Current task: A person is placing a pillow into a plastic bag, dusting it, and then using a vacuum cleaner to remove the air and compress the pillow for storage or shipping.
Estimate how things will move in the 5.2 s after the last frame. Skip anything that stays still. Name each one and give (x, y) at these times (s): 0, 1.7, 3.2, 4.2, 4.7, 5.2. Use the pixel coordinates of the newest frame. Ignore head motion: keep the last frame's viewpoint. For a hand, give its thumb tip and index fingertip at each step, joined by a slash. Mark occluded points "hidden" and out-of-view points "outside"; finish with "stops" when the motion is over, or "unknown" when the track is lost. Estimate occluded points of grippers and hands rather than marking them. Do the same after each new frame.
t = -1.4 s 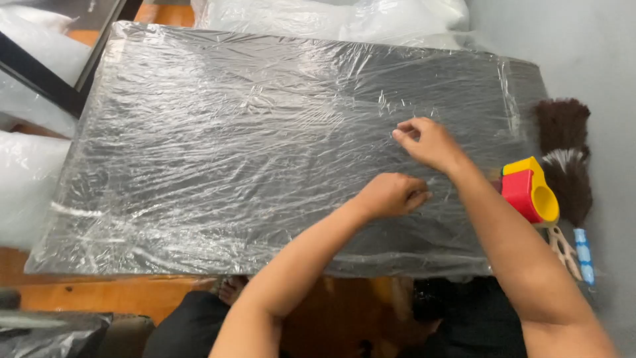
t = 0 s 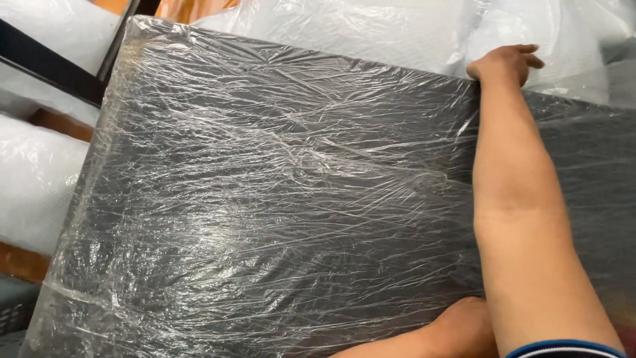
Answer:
white pillow in clear plastic bag: (532, 42) (562, 12) outside outside outside outside
feather duster with blue handle: outside outside outside outside outside (485, 231)
left hand: (509, 332)/(504, 329) (513, 328)/(503, 324) outside outside outside outside
right hand: (480, 73)/(540, 48) outside outside outside outside outside

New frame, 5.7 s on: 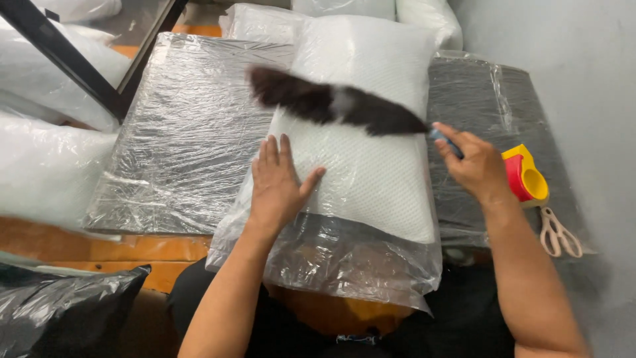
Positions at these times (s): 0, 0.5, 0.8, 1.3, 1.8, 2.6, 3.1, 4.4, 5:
white pillow in clear plastic bag: (356, 134) (356, 136) (351, 131) (351, 127) (350, 122) (354, 124) (355, 119) (314, 119) (315, 115)
feather duster with blue handle: (358, 106) (393, 60) (346, 115) (400, 97) (435, 86) (405, 72) (356, 80) (495, 23) (289, 167)
left hand: (328, 168)/(283, 139) (292, 153)/(255, 128) (221, 135)/(206, 130) (228, 125)/(237, 124) (267, 134)/(262, 157) (273, 131)/(264, 158) (270, 138)/(257, 150) (260, 135)/(255, 120) (131, 139)/(149, 125)
right hand: (444, 146)/(442, 127) (427, 127)/(434, 111) (447, 165)/(446, 140) (480, 165)/(482, 159) (471, 159)/(477, 173) (468, 131)/(472, 118) (436, 142)/(440, 135) (460, 123)/(442, 136) (408, 204)/(395, 172)

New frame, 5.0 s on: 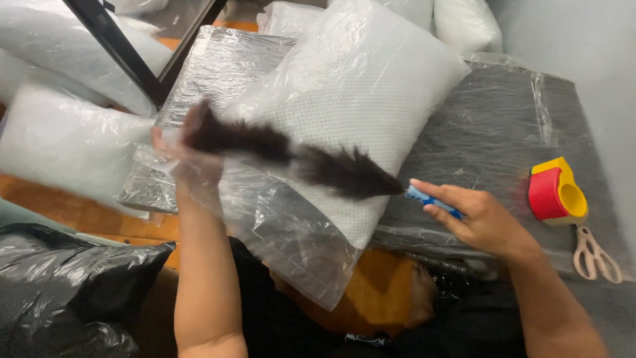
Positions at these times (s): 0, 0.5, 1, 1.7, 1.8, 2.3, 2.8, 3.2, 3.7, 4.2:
white pillow in clear plastic bag: (343, 114) (329, 119) (329, 119) (333, 116) (340, 115) (327, 109) (328, 110) (319, 113) (307, 145) (311, 148)
feather duster with blue handle: (313, 164) (291, 224) (340, 122) (504, 83) (515, 72) (490, 74) (458, 95) (463, 75) (278, 181) (443, 83)
left hand: (170, 127)/(187, 115) (123, 120)/(141, 116) (122, 119)/(150, 112) (378, 219)/(372, 154) (362, 217)/(373, 164) (239, 140)/(234, 139) (262, 132)/(221, 114) (313, 163)/(289, 184) (245, 116)/(223, 119) (278, 134)/(234, 118)
right hand: (431, 208)/(420, 175) (407, 231)/(394, 203) (441, 210)/(434, 182) (516, 147)/(524, 136) (530, 147)/(538, 136) (525, 159)/(529, 144) (496, 163)/(499, 164) (477, 153)/(467, 158) (425, 254)/(419, 234) (467, 173)/(467, 166)

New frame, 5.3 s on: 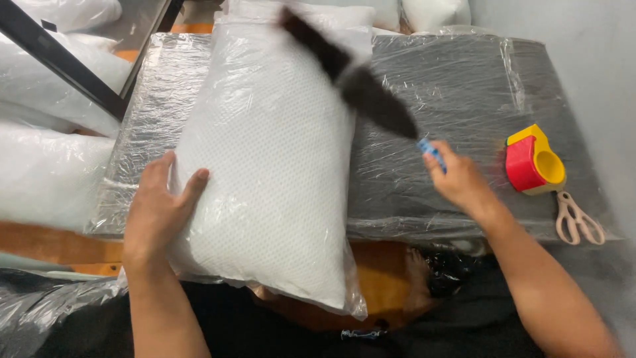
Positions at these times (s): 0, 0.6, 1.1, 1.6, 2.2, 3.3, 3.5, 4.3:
white pillow in clear plastic bag: (273, 164) (272, 158) (268, 162) (278, 140) (267, 137) (255, 156) (240, 159) (346, 105)
feather duster with blue handle: (363, 87) (400, 66) (388, 61) (408, 75) (451, 51) (357, 53) (267, 92) (550, 39)
left hand: (206, 172)/(173, 157) (208, 178)/(171, 169) (324, 252)/(305, 189) (143, 234)/(180, 186) (182, 185)/(123, 170) (156, 155)/(174, 168) (163, 151)/(169, 161) (294, 120)/(257, 120)
right hand: (426, 161)/(427, 154) (412, 149)/(411, 158) (412, 159)/(411, 159) (477, 148)/(477, 150) (472, 137)/(476, 131) (389, 153)/(402, 148) (357, 180)/(369, 172) (435, 138)/(433, 130)

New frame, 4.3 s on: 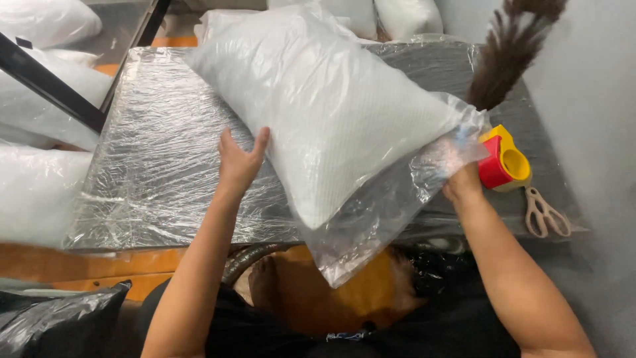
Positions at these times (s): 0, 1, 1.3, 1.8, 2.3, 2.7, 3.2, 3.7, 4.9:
white pillow in clear plastic bag: (323, 114) (298, 116) (296, 118) (292, 126) (284, 152) (284, 155) (290, 146) (289, 141) (275, 154)
feather duster with blue handle: (509, 50) (398, 99) (356, 80) (398, 79) (306, 112) (329, 123) (453, 59) (423, 50) (419, 81)
left hand: (272, 129)/(237, 130) (268, 154)/(221, 134) (264, 155)/(219, 135) (263, 159)/(219, 140) (227, 161)/(196, 131) (246, 185)/(200, 144) (264, 191)/(213, 139) (294, 228)/(271, 195) (234, 144)/(190, 132)
right hand: (410, 144)/(408, 137) (426, 173)/(432, 179) (405, 152)/(408, 152) (413, 123)/(419, 131) (342, 204)/(346, 209) (415, 173)/(418, 158) (479, 120)/(491, 119) (451, 117)/(461, 104) (448, 148)/(456, 149)

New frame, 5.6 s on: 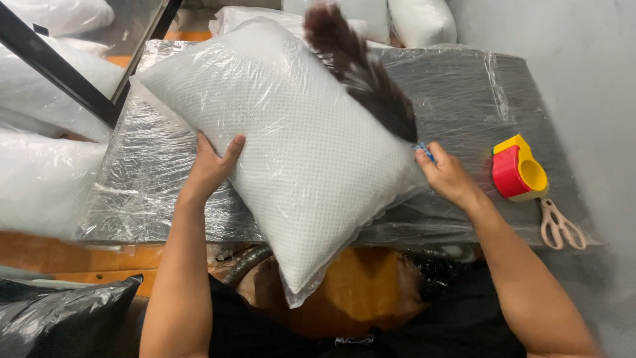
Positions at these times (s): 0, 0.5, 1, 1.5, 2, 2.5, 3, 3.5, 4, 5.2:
white pillow in clear plastic bag: (288, 149) (283, 164) (290, 163) (286, 163) (269, 178) (274, 176) (271, 172) (277, 169) (282, 170) (281, 162)
feather duster with blue handle: (370, 85) (337, 119) (325, 128) (353, 84) (272, 137) (438, 81) (390, 64) (507, 84) (536, 132) (536, 132)
left hand: (248, 134)/(204, 129) (229, 156)/(193, 137) (257, 170)/(219, 137) (257, 175)/(209, 139) (229, 178)/(197, 159) (241, 168)/(202, 134) (242, 169)/(203, 135) (233, 162)/(201, 135) (213, 154)/(173, 143) (175, 160)/(140, 160)
right hand: (417, 155)/(419, 161) (422, 188)/(418, 192) (410, 164)/(412, 156) (402, 151)/(409, 165) (356, 252)/(335, 243) (462, 128)/(473, 121) (455, 116)/(464, 112) (563, 142)/(574, 130) (586, 176)/(605, 162) (407, 133)/(422, 91)

